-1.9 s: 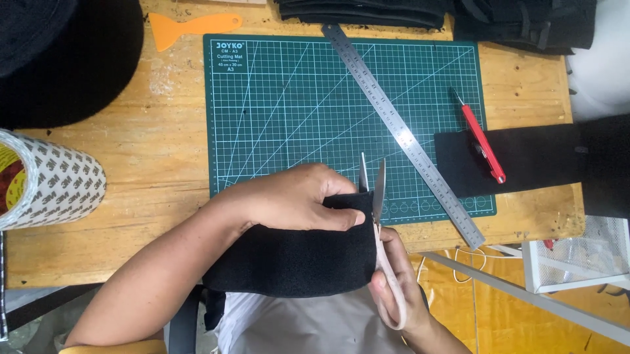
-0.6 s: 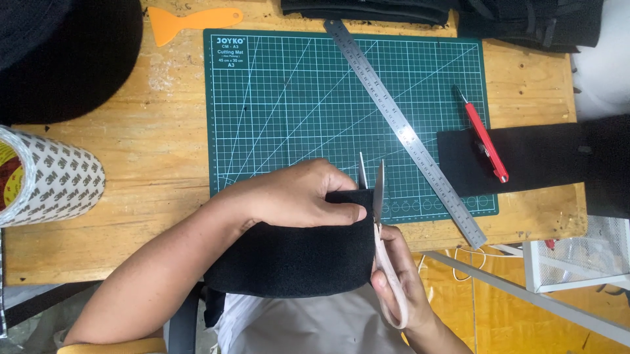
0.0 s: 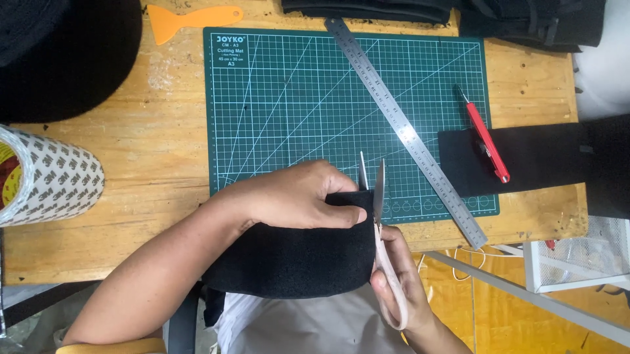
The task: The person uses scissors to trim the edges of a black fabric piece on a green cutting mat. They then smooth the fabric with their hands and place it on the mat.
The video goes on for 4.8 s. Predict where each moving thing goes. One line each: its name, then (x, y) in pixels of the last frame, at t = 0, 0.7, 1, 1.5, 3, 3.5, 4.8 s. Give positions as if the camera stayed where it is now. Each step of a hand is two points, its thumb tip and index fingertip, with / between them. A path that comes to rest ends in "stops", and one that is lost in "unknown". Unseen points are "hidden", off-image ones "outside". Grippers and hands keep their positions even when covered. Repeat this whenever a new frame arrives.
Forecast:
pink-handled scissors: (378, 231) (380, 232) (379, 232) (380, 229) (387, 227) (393, 229) (394, 220)
left hand: (363, 214)/(337, 225) (364, 215)/(353, 228) (362, 215)/(344, 227) (366, 213)/(339, 224) (372, 206)/(366, 210) (376, 204)/(371, 210) (372, 204)/(366, 212)
right hand: (379, 276)/(365, 235) (380, 276)/(364, 234) (379, 275)/(366, 234) (376, 272)/(368, 231) (393, 269)/(369, 230) (403, 277)/(374, 236) (388, 264)/(382, 238)

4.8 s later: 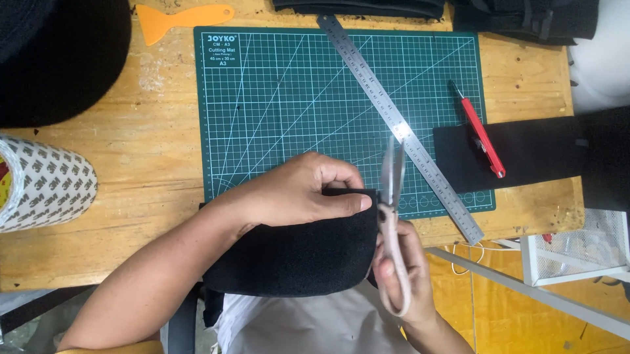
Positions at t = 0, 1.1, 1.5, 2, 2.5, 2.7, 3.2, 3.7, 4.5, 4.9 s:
pink-handled scissors: (389, 218) (521, 112) (577, 190) (572, 277) (552, 268) (526, 234) (361, 156) (366, 164) (385, 160) (460, 125)
black rectangular fabric piece: (295, 251) (289, 203) (285, 199) (283, 199) (288, 199) (290, 194) (242, 183) (242, 183) (242, 183) (264, 195)
left hand: (366, 203)/(360, 212) (359, 155)/(350, 161) (350, 150)/(346, 148) (352, 151)/(348, 146) (354, 151)/(358, 128) (357, 146)/(366, 122) (362, 176)/(364, 171) (357, 182)/(354, 182) (389, 194)/(390, 172) (327, 172)/(320, 131)
right hand: (383, 263)/(377, 237) (503, 143)/(520, 122) (553, 225)/(565, 194) (602, 312)/(562, 278) (554, 304)/(546, 258) (517, 280)/(519, 225) (352, 218)/(376, 142) (411, 146)/(402, 150) (355, 227)/(415, 140) (455, 175)/(469, 106)

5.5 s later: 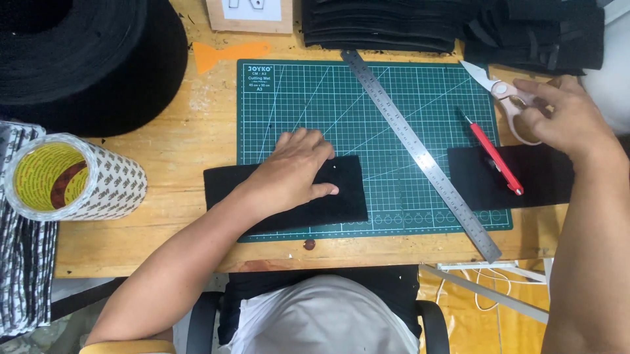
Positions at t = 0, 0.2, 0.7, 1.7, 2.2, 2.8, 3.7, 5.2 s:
black rectangular fabric piece: (287, 197) (288, 203) (305, 177) (303, 175) (293, 190) (308, 182) (320, 188) (304, 191)
left hand: (334, 193)/(330, 164) (332, 178)/(331, 171) (334, 132)/(340, 117) (329, 130)/(335, 116) (326, 135)/(335, 117) (325, 128)/(336, 113) (346, 144)/(360, 137) (357, 159)/(354, 155)
right hand: (532, 110)/(520, 84) (513, 105)/(516, 75) (351, 154)/(353, 112) (411, 116)/(406, 115) (317, 168)/(315, 164) (355, 213)/(362, 212) (388, 182)/(391, 156) (367, 194)/(381, 155)

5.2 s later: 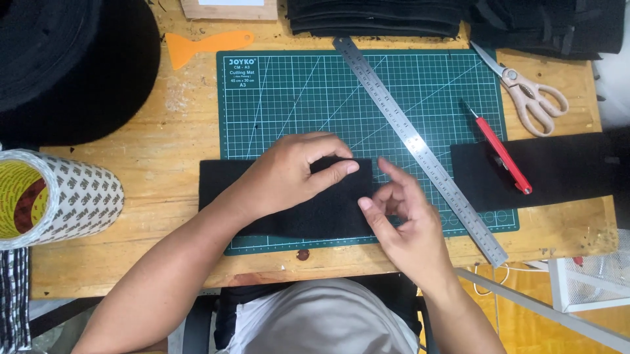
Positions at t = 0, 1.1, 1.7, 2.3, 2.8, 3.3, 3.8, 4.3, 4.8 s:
black rectangular fabric piece: (295, 206) (281, 195) (295, 195) (308, 198) (296, 191) (308, 176) stops
steel ruler: (419, 149) (419, 149) (419, 149) (419, 149) (419, 149) (419, 149) (413, 161) (408, 162) (411, 158)
red utility knife: (502, 152) (502, 152) (502, 152) (502, 152) (502, 152) (502, 152) (472, 151) stops
black fabric strip with tab: (534, 170) (534, 170) (534, 170) (534, 170) (534, 170) (534, 170) (520, 170) (517, 169) (513, 159)
left hand: (353, 170)/(350, 164) (355, 202)/(357, 159) (336, 192)/(334, 146) (330, 164)/(313, 120) (294, 157)/(269, 116) (276, 190)/(262, 121) (284, 186)/(266, 121) (287, 186)/(268, 124) (287, 190)/(273, 124)
right hand: (365, 206)/(380, 161) (366, 220)/(368, 193) (375, 213)/(372, 191) (395, 272)/(394, 262) (508, 221)/(520, 203) (517, 209)/(551, 178) (478, 204)/(536, 163) (484, 227)/(507, 204) (487, 220)/(502, 204)

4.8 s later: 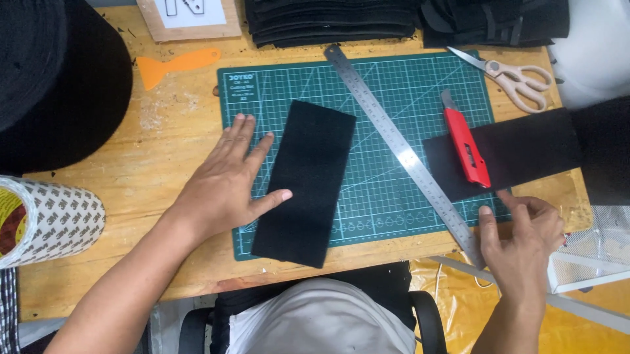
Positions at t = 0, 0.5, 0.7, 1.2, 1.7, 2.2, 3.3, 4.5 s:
pink-handled scissors: (499, 73) (499, 73) (499, 73) (497, 73) (469, 77) (441, 76) stops
black rectangular fabric piece: (304, 184) (304, 184) (304, 184) (304, 184) (304, 184) (304, 184) (295, 172) (281, 169)
green cutting mat: (362, 149) (367, 147) (370, 147) (371, 148) (371, 148) (371, 148) (379, 147) (381, 147)
red utility knife: (466, 145) (470, 143) (461, 140) (447, 140) stops
black fabric strip with tab: (504, 152) (505, 150) (494, 146) (480, 149) stops
left hand: (289, 195)/(272, 132) (300, 187)/(283, 131) (300, 187)/(283, 132) (301, 185)/(285, 130) (302, 182)/(285, 130) (301, 184)/(284, 132) (305, 175)/(286, 129) (280, 168)/(277, 141)
right hand: (484, 213)/(497, 196) (499, 186)/(511, 155) (472, 182)/(477, 156) (494, 87)/(502, 63) (477, 88)/(472, 66) (505, 128)/(515, 118) (472, 199)/(488, 184) (309, 153)/(308, 135)

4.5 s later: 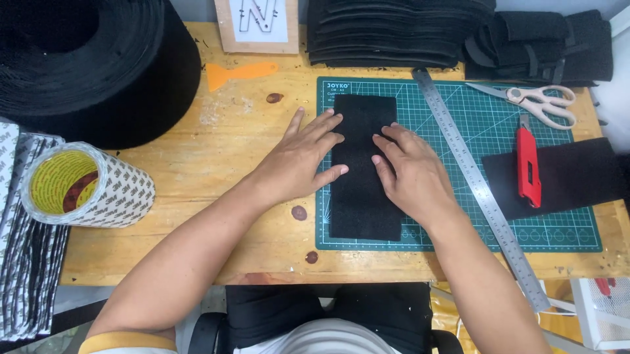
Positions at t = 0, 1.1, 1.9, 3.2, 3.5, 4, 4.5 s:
right hand: (375, 159)/(375, 140) (375, 158)/(374, 138) (382, 154)/(382, 135) (408, 226)/(426, 197) (411, 229)/(427, 199) (364, 257)/(359, 228) (349, 267)/(345, 235)

